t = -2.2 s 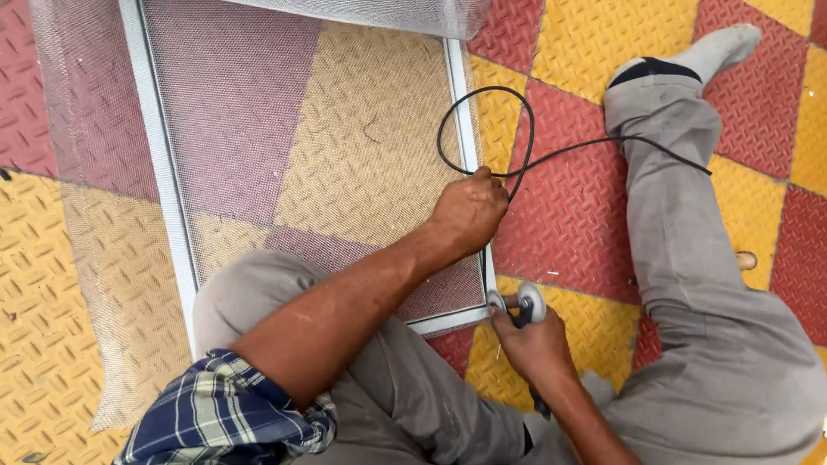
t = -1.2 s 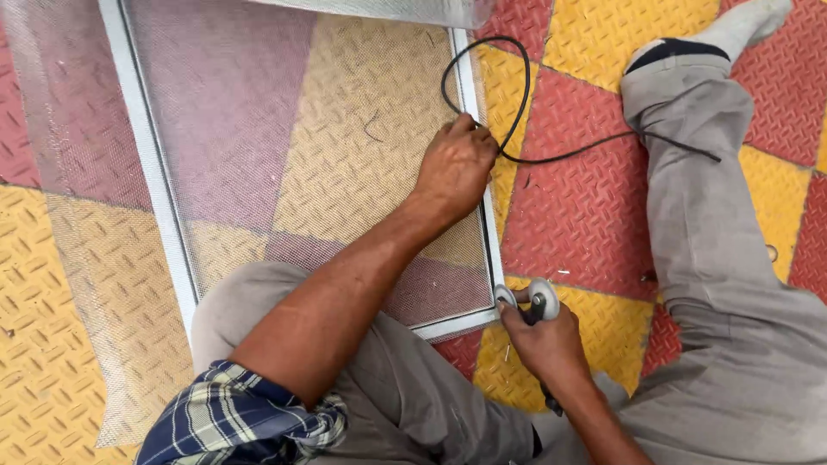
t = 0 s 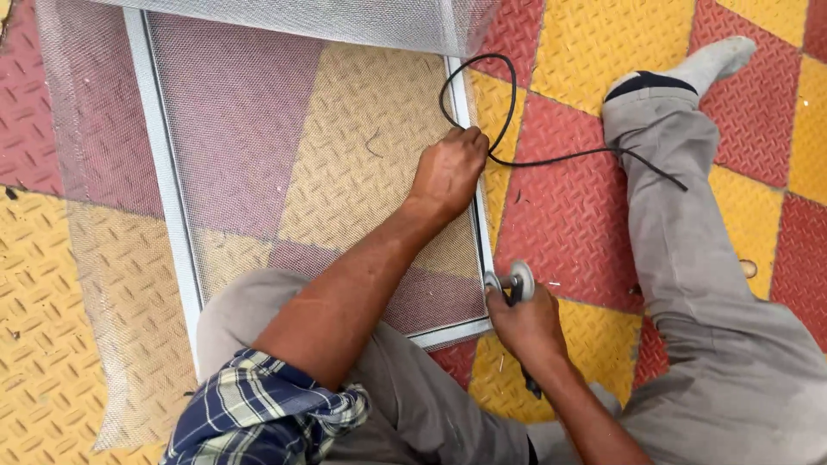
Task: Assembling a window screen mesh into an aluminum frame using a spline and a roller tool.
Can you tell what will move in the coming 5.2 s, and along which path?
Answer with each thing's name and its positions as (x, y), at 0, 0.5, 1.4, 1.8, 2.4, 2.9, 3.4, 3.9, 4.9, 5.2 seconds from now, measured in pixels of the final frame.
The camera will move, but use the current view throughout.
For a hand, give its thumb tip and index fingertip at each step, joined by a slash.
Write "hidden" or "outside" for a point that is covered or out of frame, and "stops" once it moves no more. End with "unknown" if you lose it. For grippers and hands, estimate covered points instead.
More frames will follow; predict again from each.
two-wheeled spline roller tool: (514, 304) (515, 305) (500, 253) (507, 269) (495, 207) (505, 305) (599, 310) (588, 300) (492, 298) (505, 319)
black rubber spline cord: (492, 156) (494, 153) (494, 146) (495, 141) (497, 138) (483, 133) (508, 141) stops
white aluminum screen frame: (313, 168) (313, 168) (313, 168) (313, 168) (313, 168) (313, 168) (313, 168) (313, 168) (364, 174) (382, 219)
curled gray mesh sheet: (278, 136) (278, 136) (278, 136) (278, 136) (278, 136) (278, 136) (278, 136) (278, 136) (341, 87) (359, 112)
left hand: (470, 157)/(473, 148) (467, 151)/(473, 143) (473, 146)/(475, 139) (473, 142)/(476, 134) (476, 136)/(477, 131) (482, 153)/(478, 132) (526, 320)/(545, 273) (544, 369)/(561, 312) (237, 405)/(174, 384) (255, 441)/(196, 418)
right hand: (490, 286)/(501, 286) (487, 286)/(499, 291) (479, 243)/(495, 252) (481, 246)/(495, 255) (476, 202)/(493, 199) (488, 298)/(504, 294) (580, 285)/(582, 273) (571, 286)/(570, 270) (480, 320)/(508, 274) (494, 346)/(515, 295)

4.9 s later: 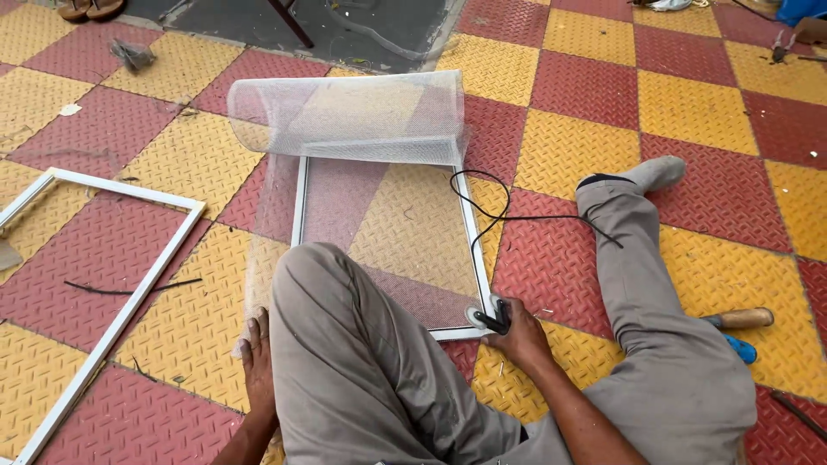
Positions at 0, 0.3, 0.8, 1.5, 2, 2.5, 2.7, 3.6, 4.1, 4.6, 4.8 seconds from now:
two-wheeled spline roller tool: (492, 322) (506, 340) (526, 330) (553, 317) (529, 311) (508, 328) (505, 322) (518, 323) (519, 316) (505, 268) (513, 288)
black rubber spline cord: (499, 217) (499, 217) (499, 217) (499, 217) (515, 242) (503, 253) (503, 239) (516, 210) (517, 204) (514, 205) (505, 192)
white aluminum screen frame: (385, 232) (391, 249) (401, 285) stops
curled gray mesh sheet: (362, 183) (369, 191) (348, 207) (366, 192) (367, 217) stops
left hand: (298, 355)/(270, 319) (302, 380)/(274, 342) (266, 417)/(254, 377) (400, 152)/(375, 131) (489, 278)/(477, 271) (482, 254)/(475, 246) (482, 244)/(472, 238) (476, 212)/(479, 203) (475, 207)/(479, 194) (475, 201)/(477, 193) (473, 193)/(473, 185)
right hand: (483, 340)/(504, 302) (498, 364)/(515, 321) (512, 346)/(520, 321) (537, 315)/(542, 302) (517, 316)/(518, 303) (501, 331)/(506, 327) (500, 328)/(505, 325) (505, 323)/(510, 317) (505, 311)/(512, 308) (497, 276)/(503, 274) (502, 287)/(506, 281)

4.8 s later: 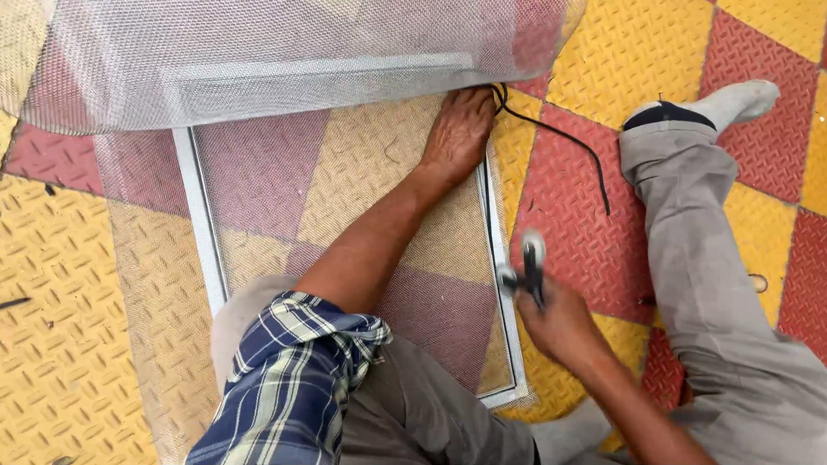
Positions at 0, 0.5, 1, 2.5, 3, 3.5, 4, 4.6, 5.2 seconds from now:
two-wheeled spline roller tool: (531, 285) (529, 281) (553, 228) (527, 243) (521, 223) (519, 189) (528, 203) (515, 127) (519, 135)
black rubber spline cord: (504, 107) (477, 74) (474, 35) outside outside outside outside outside outside
left hand: (488, 122)/(490, 106) (461, 83)/(471, 64) (462, 50)/(466, 27) outside outside outside outside outside outside
right hand: (519, 285)/(517, 270) (515, 283)/(512, 270) (524, 239)/(524, 225) (501, 225)/(511, 230) (495, 216)/(508, 225) (495, 188)/(508, 196) (496, 182)/(511, 191) (483, 133)/(499, 142) (486, 125)/(503, 131)

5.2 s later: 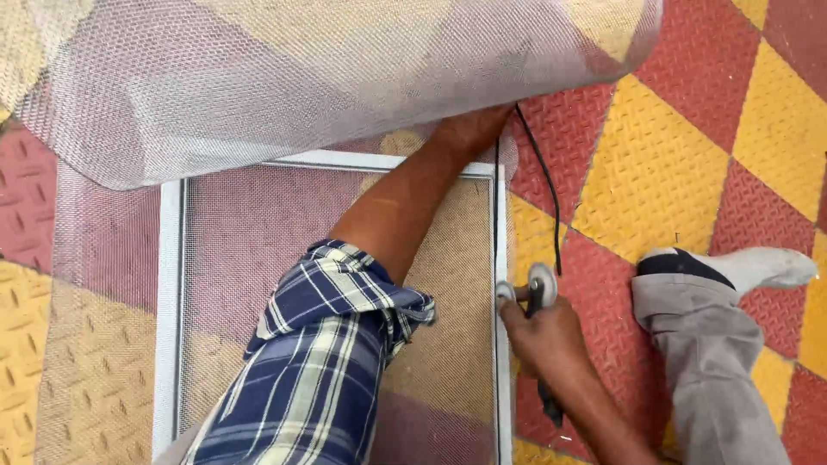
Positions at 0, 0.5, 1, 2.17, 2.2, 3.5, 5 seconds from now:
two-wheeled spline roller tool: (534, 307) (523, 240) (512, 226) (502, 192) (499, 192) (475, 188) (472, 455)
black rubber spline cord: (522, 119) (517, 139) (507, 155) (491, 136) (490, 136) (476, 159) (476, 159)
left hand: (495, 112)/(506, 84) (460, 175)/(469, 153) (432, 207)/(439, 187) (484, 131)/(491, 122) (483, 132)/(489, 123) (431, 212)/(438, 197) (476, 250)/(463, 205)
right hand: (501, 289)/(515, 296) (492, 243)/(507, 260) (480, 231)/(489, 252) (473, 199)/(489, 217) (475, 202)/(490, 221) (465, 205)/(475, 210) (454, 434)/(490, 401)

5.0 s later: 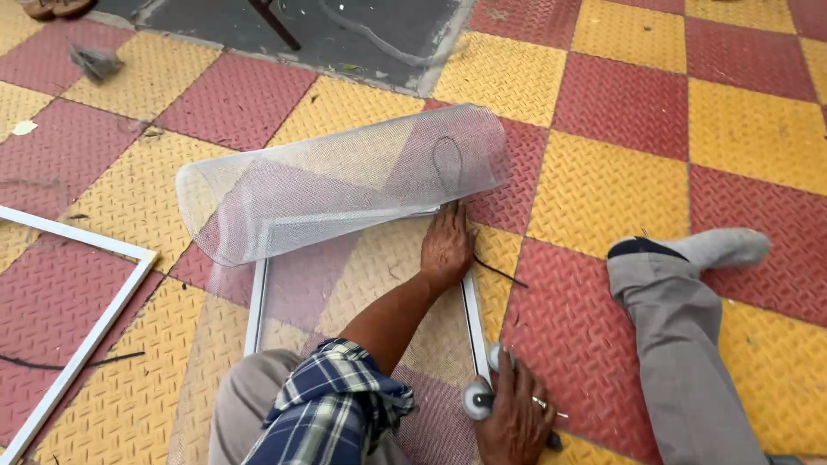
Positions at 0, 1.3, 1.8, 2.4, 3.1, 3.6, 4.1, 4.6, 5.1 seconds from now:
two-wheeled spline roller tool: (498, 398) (499, 367) (514, 335) (470, 362) (554, 385) (522, 419) (682, 381) (657, 409) (627, 432)
white aluminum screen frame: (362, 329) (362, 329) (362, 329) (357, 315) (308, 257) (280, 279) (268, 297) (265, 307) (265, 307)
curled gray mesh sheet: (342, 252) (342, 252) (342, 252) (377, 248) (392, 218) (389, 260) (436, 271) (420, 283) (418, 288)
left hand: (478, 231)/(459, 202) outside unknown
right hand: (478, 379)/(508, 349) (487, 367)/(510, 345) (499, 338)/(509, 335) (456, 377)/(484, 351) (512, 374)/(572, 342) (495, 394)/(509, 395) (688, 342)/(683, 351) (660, 368)/(656, 373) (623, 392)/(630, 399)

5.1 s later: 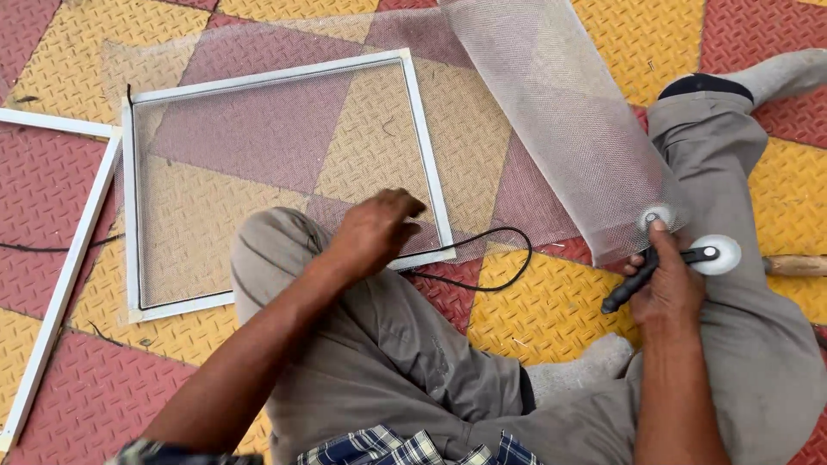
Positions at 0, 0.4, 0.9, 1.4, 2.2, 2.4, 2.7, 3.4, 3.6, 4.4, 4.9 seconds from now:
two-wheeled spline roller tool: (659, 261) (649, 265) (642, 260) (633, 268) (597, 276) (593, 273) (645, 248) (710, 205) (663, 250) (609, 296) (534, 305)
black rubber spline cord: (527, 258) (532, 262) (539, 266) (492, 122) (395, 162) (394, 165) (396, 164) (413, 165) stops
curled gray mesh sheet: (446, 149) (441, 151) (445, 150) (449, 155) (429, 142) (428, 144) (432, 138) (467, 148) (453, 153) (443, 148) (453, 149)
left hand: (413, 230)/(417, 210) (459, 287)/(463, 272) (469, 314)/(469, 295) (436, 47)/(444, 29) (482, 230)/(476, 214) (481, 223)/(489, 193) (470, 242)/(490, 186) (476, 250)/(489, 168) (486, 230)/(490, 179) (487, 245)/(520, 212) (509, 228)/(522, 217)
right hand: (660, 224)/(663, 233) (638, 230)/(642, 227) (634, 227)/(638, 231) (612, 242)/(630, 246) (566, 272)/(584, 272) (560, 272)/(582, 276) (629, 216)/(648, 205) (724, 164)/(699, 154) (674, 207)/(666, 216) (579, 284)/(593, 300) (526, 290)/(526, 272)

